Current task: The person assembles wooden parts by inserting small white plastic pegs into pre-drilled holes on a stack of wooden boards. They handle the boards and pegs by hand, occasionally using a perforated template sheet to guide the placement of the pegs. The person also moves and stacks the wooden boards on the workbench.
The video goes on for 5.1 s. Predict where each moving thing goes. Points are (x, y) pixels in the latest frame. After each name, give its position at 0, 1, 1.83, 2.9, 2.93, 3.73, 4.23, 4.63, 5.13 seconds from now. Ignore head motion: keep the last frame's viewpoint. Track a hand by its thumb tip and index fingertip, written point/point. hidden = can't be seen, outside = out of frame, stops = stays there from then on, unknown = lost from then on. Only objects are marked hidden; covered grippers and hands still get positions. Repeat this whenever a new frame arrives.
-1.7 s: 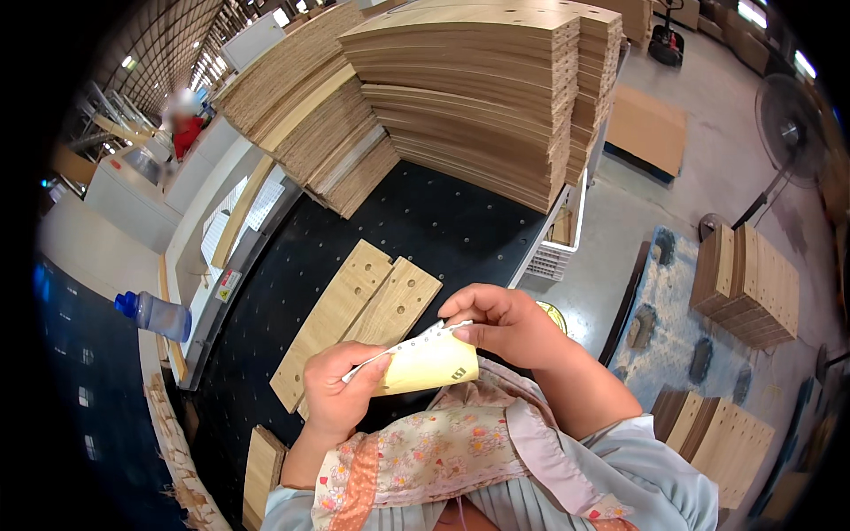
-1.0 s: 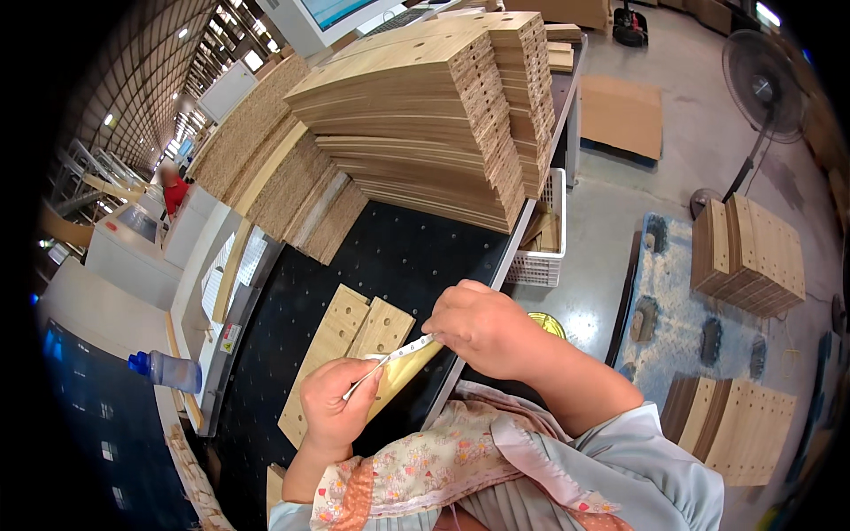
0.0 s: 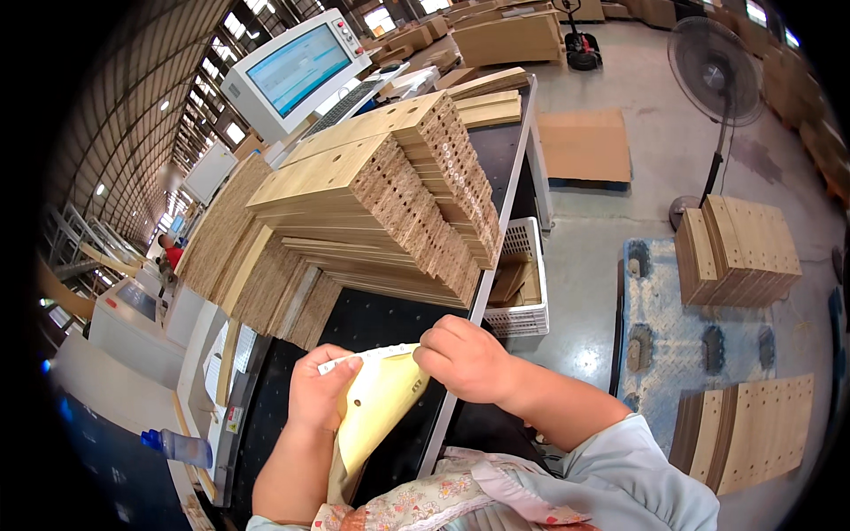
white sticker sheet with yellow backing: (377, 402) (379, 259) hidden (382, 279) (382, 278) (383, 282) (383, 267) (383, 269) (379, 250)
left hand: (356, 360)/(354, 360) (392, 200)/(390, 192) unknown
right hand: (434, 370)/(429, 357) (432, 145)/(435, 145) (438, 150)/(446, 142) (445, 211)/(443, 198) (445, 211)/(443, 198) (456, 207)/(459, 203) (440, 133)/(443, 133) (431, 135)/(434, 133) (476, 130)/(469, 128)

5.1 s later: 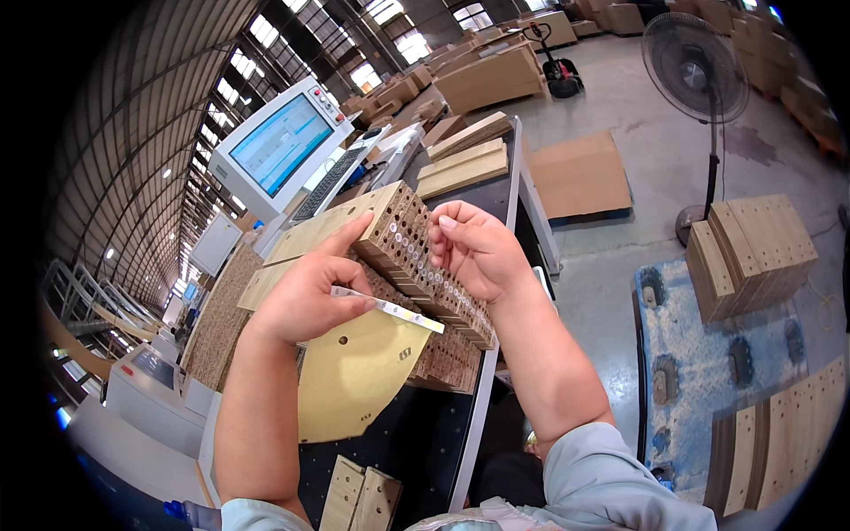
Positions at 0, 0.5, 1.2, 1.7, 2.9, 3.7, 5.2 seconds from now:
white sticker sheet with yellow backing: (356, 372) (360, 391) (363, 392) (367, 399) outside outside outside
left hand: (370, 308)/(360, 307) (368, 307)/(359, 306) (367, 307)/(357, 306) (367, 306)/(361, 305) (401, 520)/(406, 498) (382, 514)/(376, 488) (348, 514)/(358, 517)
right hand: (443, 219)/(436, 218) (427, 321)/(427, 312) (433, 317)/(436, 311) (427, 328)/(434, 314) (418, 502)/(411, 505) (382, 485)/(370, 492) (382, 517)/(348, 521)

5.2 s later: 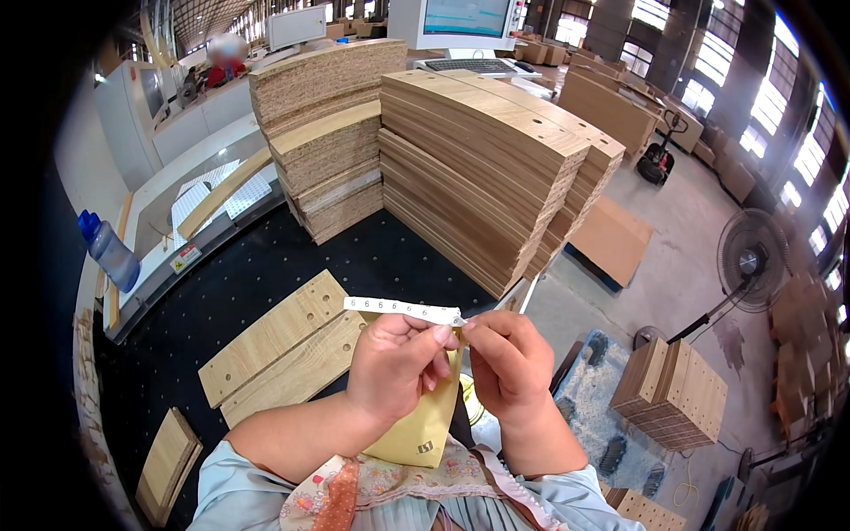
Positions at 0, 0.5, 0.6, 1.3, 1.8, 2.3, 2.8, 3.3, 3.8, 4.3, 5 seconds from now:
white sticker sheet with yellow backing: (418, 405) (415, 404) (408, 404) (368, 308) (364, 302) (359, 296) (363, 297) (358, 298) (362, 297) (371, 292) (359, 300)
left hand: (441, 326)/(444, 335) (445, 342)/(455, 334) (446, 346)/(456, 333) (447, 361)/(454, 337) (372, 315)/(371, 303) (361, 303)/(360, 298) (363, 305)/(364, 300) (360, 309)/(358, 300) (368, 308)/(366, 307) (373, 306)/(374, 305) (359, 316)/(361, 309)
right hand: (471, 346)/(467, 331) (470, 342)/(472, 329) (469, 346)/(471, 333) (479, 348)/(475, 340) (593, 217)/(589, 221) (608, 171)/(614, 168) (607, 167)/(613, 163) (613, 161)/(617, 149) (597, 157)/(596, 144) (599, 160)/(600, 145) (605, 162)/(607, 132)

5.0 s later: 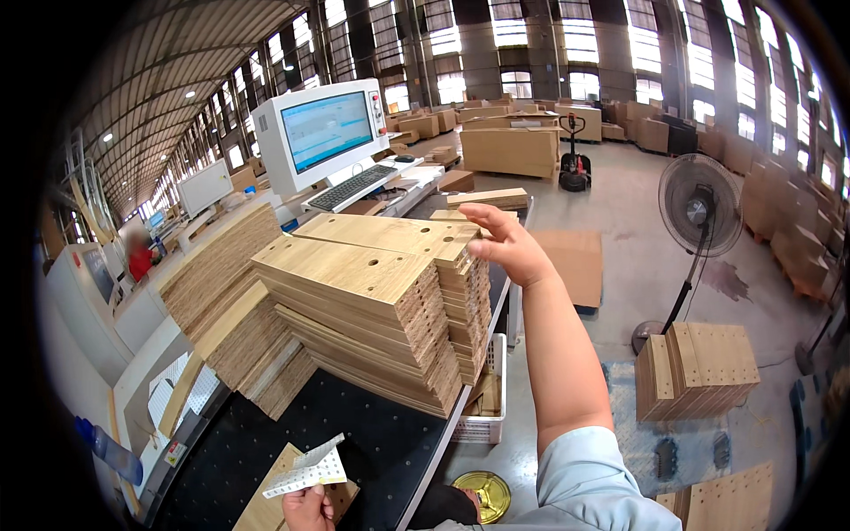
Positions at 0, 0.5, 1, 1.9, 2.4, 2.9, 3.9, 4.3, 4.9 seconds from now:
white sticker sheet with yellow backing: (312, 470) (299, 483) (296, 486) (299, 490) (303, 490) stops
drilled wooden board: (385, 234) (385, 233) (386, 233) (395, 232) (399, 232) (402, 233) (404, 229) (387, 231) (389, 232)
left hand: (318, 483)/(318, 477) (302, 492)/(298, 486) (298, 497)/(295, 490) (302, 499)/(302, 496) (308, 500)/(308, 497) (311, 503)/(308, 495) (312, 507)/(311, 502) stops
right hand: (467, 255)/(460, 217) (460, 271)/(463, 230) (487, 255)/(490, 228) (468, 271)/(491, 208) (507, 252)/(503, 249) (488, 256)/(483, 263) (499, 249)/(496, 237) (483, 262)/(484, 235) (470, 279)/(486, 233)

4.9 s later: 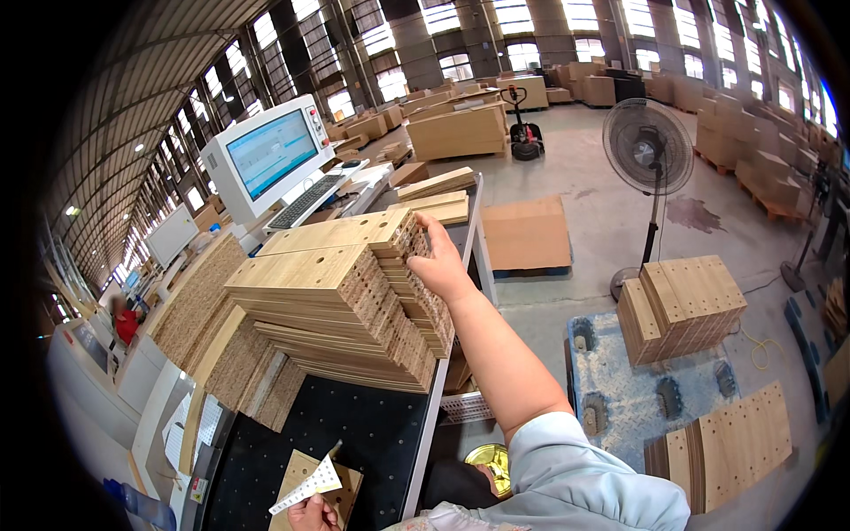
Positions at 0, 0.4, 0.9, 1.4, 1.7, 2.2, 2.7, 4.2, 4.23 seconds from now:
right hand: (412, 258)/(418, 214) (393, 259)/(421, 203) (401, 255)/(426, 200) (419, 239)/(418, 243) (422, 235)/(423, 240) (419, 236)/(423, 242) (424, 233)/(429, 238) (411, 229)/(420, 240) (411, 228)/(419, 240)

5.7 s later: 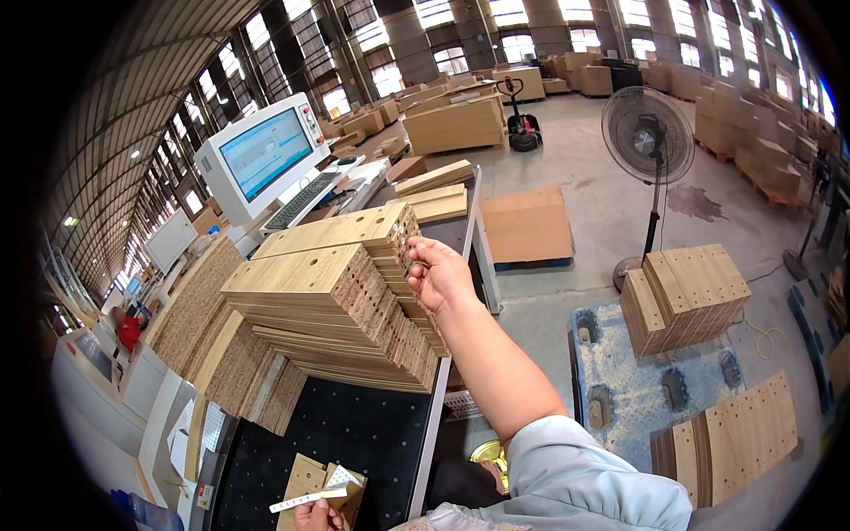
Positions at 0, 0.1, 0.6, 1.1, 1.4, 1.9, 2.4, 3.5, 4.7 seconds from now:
white sticker sheet with yellow backing: (320, 493) (312, 490) (318, 486) (319, 484) (327, 484) (319, 489) outside (297, 515) (190, 512)
left hand: (322, 499)/(323, 501) (322, 500)/(323, 500) (324, 498)/(322, 499) (325, 498)/(324, 499) (323, 500)/(325, 502) (323, 505)/(321, 499) outside/(342, 522) outside/(274, 528) (195, 525)/(182, 514)
right hand: (420, 244)/(412, 240) (418, 244)/(411, 240) (414, 269)/(405, 244) (417, 269)/(404, 242) (393, 264)/(418, 200) (387, 266)/(415, 197) (391, 430)/(381, 414) (328, 514)/(316, 510) (209, 475)/(204, 470)

